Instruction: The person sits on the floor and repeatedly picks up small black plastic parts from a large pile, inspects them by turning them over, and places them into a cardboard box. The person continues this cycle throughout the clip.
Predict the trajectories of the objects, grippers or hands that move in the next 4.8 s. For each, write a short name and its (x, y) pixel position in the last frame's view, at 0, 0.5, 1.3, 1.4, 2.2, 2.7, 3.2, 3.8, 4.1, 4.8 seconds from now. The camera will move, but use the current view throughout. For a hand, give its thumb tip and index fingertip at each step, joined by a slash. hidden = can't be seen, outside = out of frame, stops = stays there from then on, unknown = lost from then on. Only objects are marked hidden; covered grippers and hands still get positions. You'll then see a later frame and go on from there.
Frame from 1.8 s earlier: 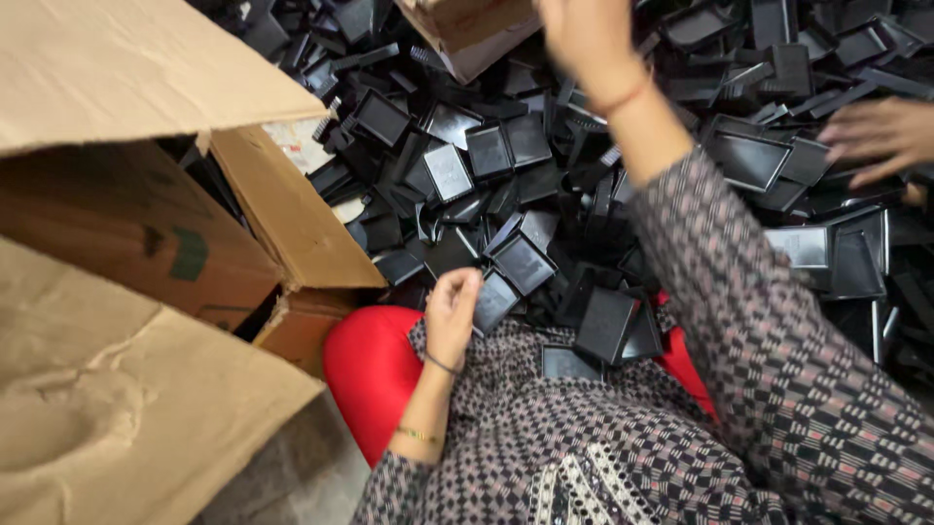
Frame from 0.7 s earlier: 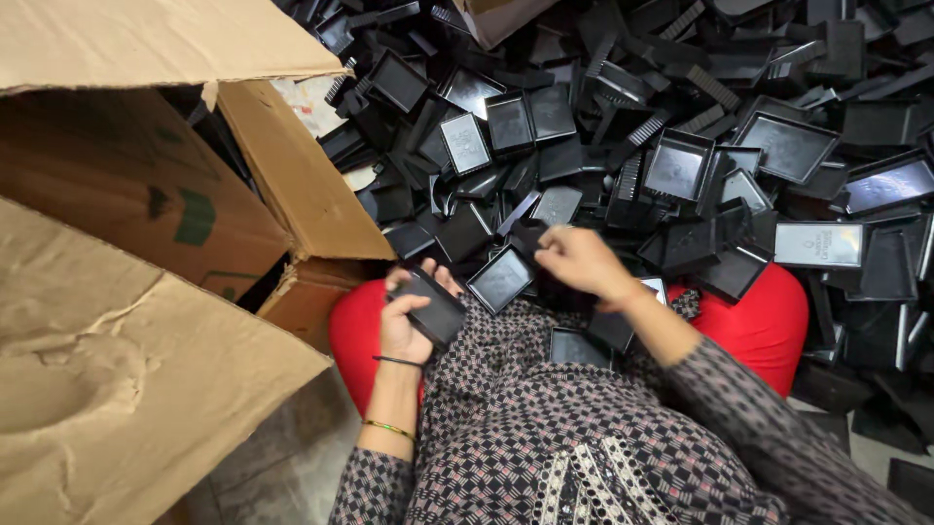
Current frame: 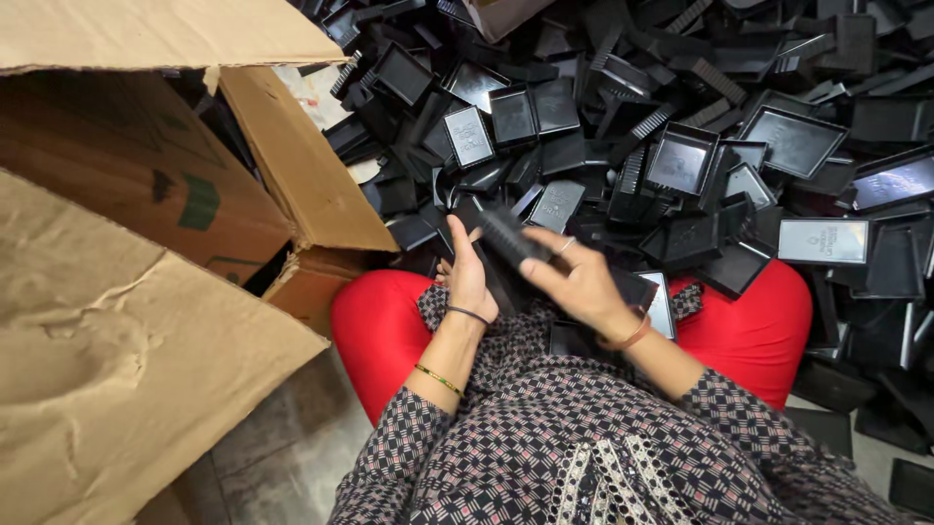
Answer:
black plastic case half: (493, 277) (507, 254) hidden hidden hidden hidden hidden hidden hidden hidden
black plastic case half: (556, 206) (556, 206) (534, 205) (531, 205) (415, 281) (503, 267) (493, 260) (511, 191) hidden hidden
black plastic case half: (503, 271) (503, 271) (503, 271) (503, 271) (495, 265) (519, 232) (501, 253) (511, 181) hidden hidden
left hand: (451, 218)/(508, 216) (461, 213)/(487, 230) (423, 242)/(455, 245) (428, 244)/(453, 248) (383, 241)/(385, 241) (486, 212)/(501, 212) (433, 210)/(485, 203) (429, 218)/(462, 215) (396, 232)/(430, 225) (478, 231)/(477, 222)
right hand: (525, 268)/(527, 233) (525, 293)/(535, 255) (511, 171)/(513, 168) (527, 201)/(523, 198) (507, 272)/(508, 263) (519, 270)/(542, 205) (507, 299)/(504, 252) (532, 215)/(540, 176) unknown

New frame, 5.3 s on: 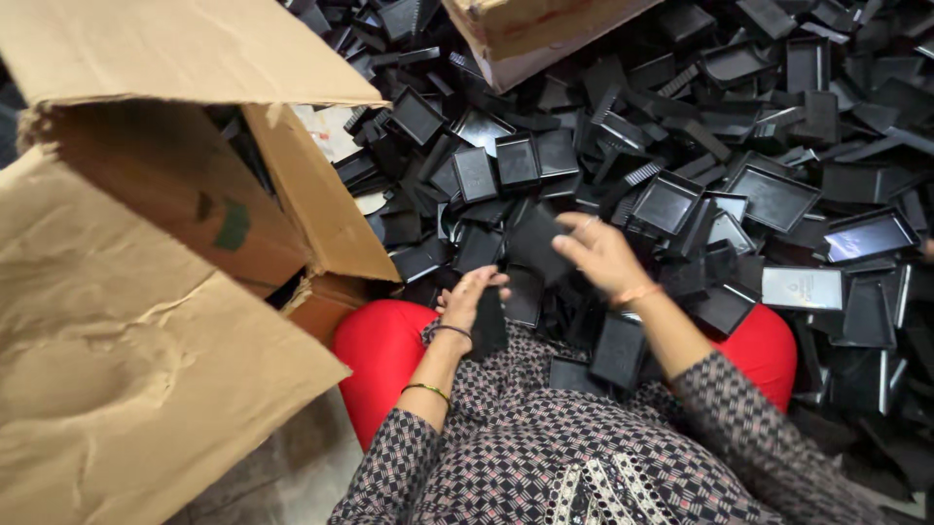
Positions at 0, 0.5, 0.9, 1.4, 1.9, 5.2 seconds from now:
black plastic case half: (487, 321) (505, 294) (492, 303) (498, 301) (516, 302) hidden
black plastic case half: (539, 242) (525, 259) (503, 295) (508, 295) (520, 292) hidden
left hand: (485, 273)/(494, 273) (465, 251)/(503, 253) (439, 250)/(486, 251) (451, 245)/(499, 246) (474, 253)/(490, 272) unknown
right hand: (557, 248)/(557, 223) (523, 291)/(525, 256) (508, 332)/(509, 289) (517, 336)/(517, 287) (530, 319)/(536, 296) unknown

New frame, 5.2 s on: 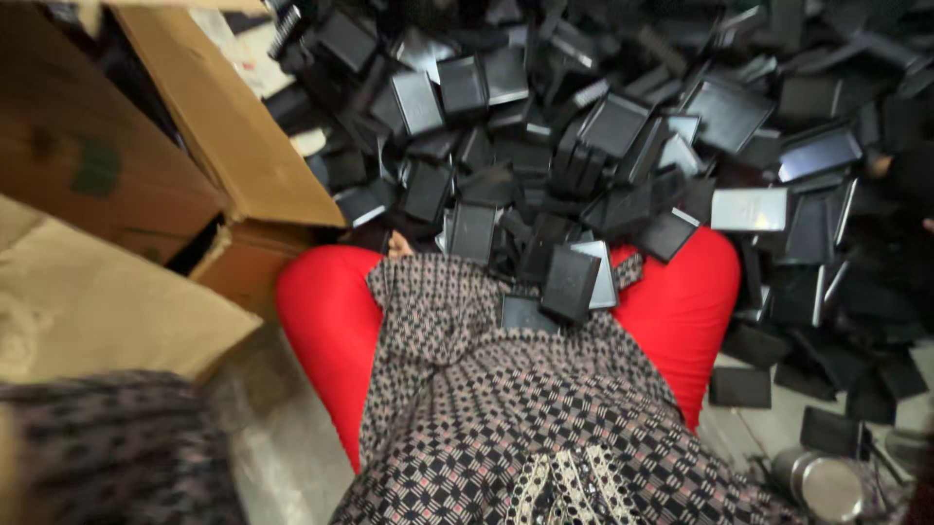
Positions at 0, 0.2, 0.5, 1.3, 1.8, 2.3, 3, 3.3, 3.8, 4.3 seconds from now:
black plastic case tray: (614, 125) (614, 125) (614, 125) (454, 252) (479, 263) (471, 216) (466, 202) (498, 216) outside hidden
black plastic case half: hidden hidden hidden hidden (492, 217) (482, 205) (470, 194) (503, 203) outside hidden

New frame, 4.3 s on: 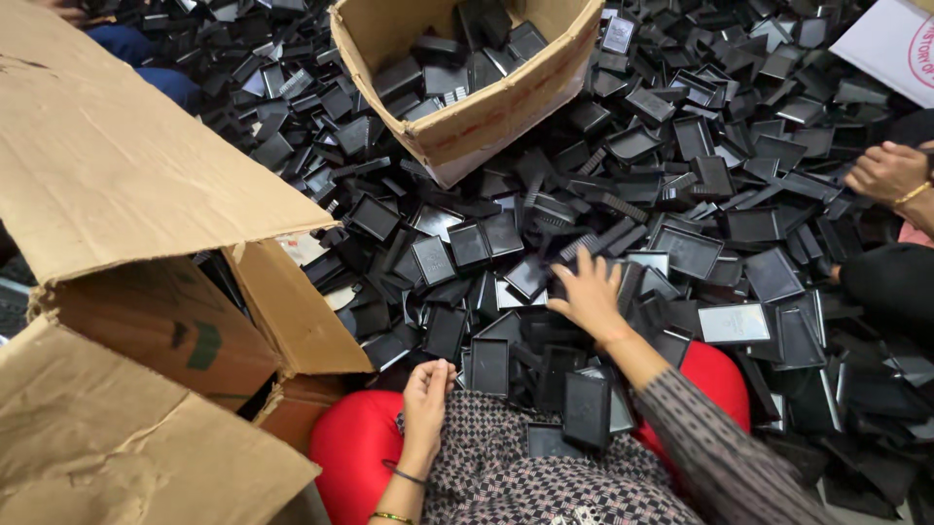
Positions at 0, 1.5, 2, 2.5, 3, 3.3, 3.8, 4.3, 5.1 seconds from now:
black plastic case half: hidden (462, 362) (447, 375) (498, 379) (494, 333) (501, 331) (474, 335) hidden hidden
black plastic case half: hidden hidden (506, 254) (515, 349) (501, 323) (504, 323) (476, 327) hidden hidden
left hand: (441, 364)/(449, 365) (432, 333)/(445, 320) (410, 338)/(438, 340) (495, 335)/(506, 332) (447, 285)/(488, 276) (502, 308)/(488, 292) (471, 318)/(458, 285) (415, 306)/(423, 299) (435, 323)/(427, 320)
right hand: (549, 305)/(554, 264) (483, 265)/(489, 259) (489, 259)/(509, 235) (511, 351)/(514, 329) (503, 345)/(503, 308) (502, 355)/(503, 319) (498, 339)/(489, 324) (510, 197)/(515, 191) (480, 266)/(488, 256)

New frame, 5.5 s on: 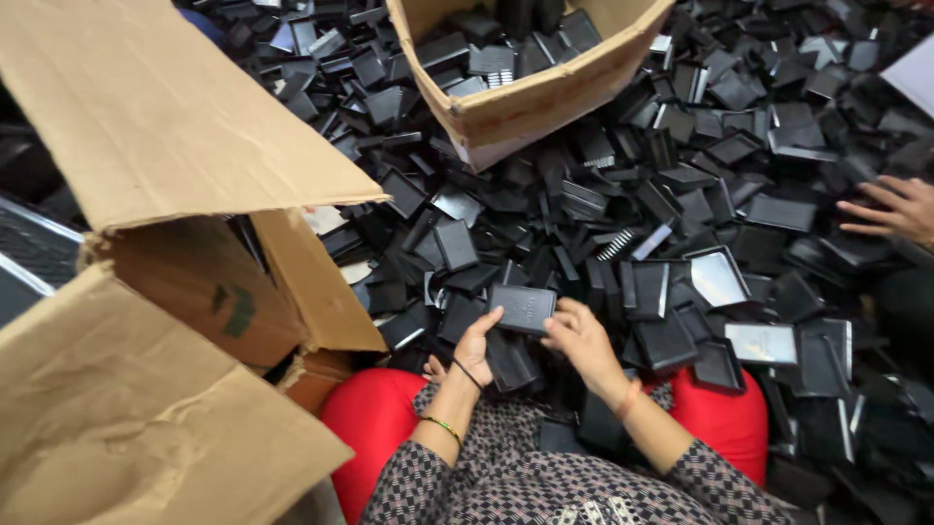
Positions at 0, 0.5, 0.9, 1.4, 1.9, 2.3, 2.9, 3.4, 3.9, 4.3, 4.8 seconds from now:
black plastic case half: (509, 359) (480, 349) (486, 361) (479, 255) hidden hidden hidden hidden hidden hidden hidden
black plastic case half with embossed lettering: (521, 308) (487, 337) (493, 354) (482, 246) hidden hidden hidden hidden hidden hidden hidden
black plastic case half: hidden hidden hidden hidden hidden (455, 289) (468, 327) (451, 302) (455, 306) (464, 304) (485, 189)
black plastic case half: hidden hidden hidden hidden hidden hidden (482, 257) (459, 294) (460, 300) (469, 297) (489, 180)
left hand: (499, 310)/(516, 312) (434, 306)/(470, 303) (433, 318)/(473, 320) (403, 286)/(439, 277) (378, 274)/(413, 271) (420, 275)/(435, 257) (462, 283)/(476, 287) (412, 276)/(445, 268) (456, 288)/(446, 272) (454, 289)/(452, 266) (415, 277)/(442, 268)
right hand: (550, 318)/(553, 299) (494, 361)/(493, 329) (503, 400)/(501, 350) (527, 282)/(531, 258) (435, 240)/(464, 194) (467, 263)/(451, 283) (500, 254)/(503, 239) (461, 323)/(469, 286) (459, 333)/(464, 294) (485, 300)/(481, 290) (516, 212)/(520, 186)

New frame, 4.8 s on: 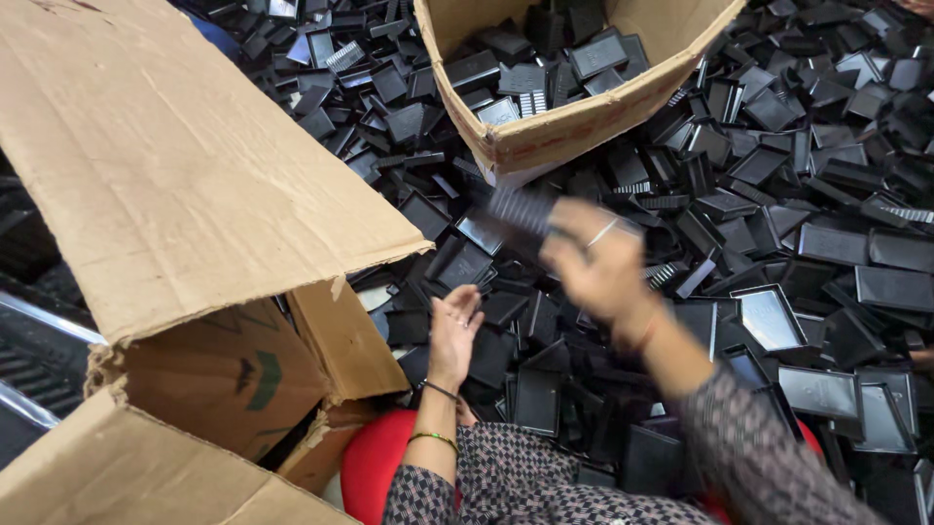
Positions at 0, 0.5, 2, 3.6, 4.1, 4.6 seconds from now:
black plastic case: hidden hidden (492, 334) (616, 60) hidden hidden
black plastic case half: hidden hidden hidden hidden (542, 238) (482, 339)
left hand: (436, 305)/(464, 295) (442, 301)/(456, 301) (431, 308)/(472, 299) (418, 301)/(450, 296) (451, 299)/(476, 299) (464, 307)/(467, 293)
right hand: (554, 248)/(560, 221) (516, 263)/(529, 245) (498, 350)/(501, 317) (579, 55)/(609, 36) (551, 251)/(548, 237) (545, 258)/(558, 244)

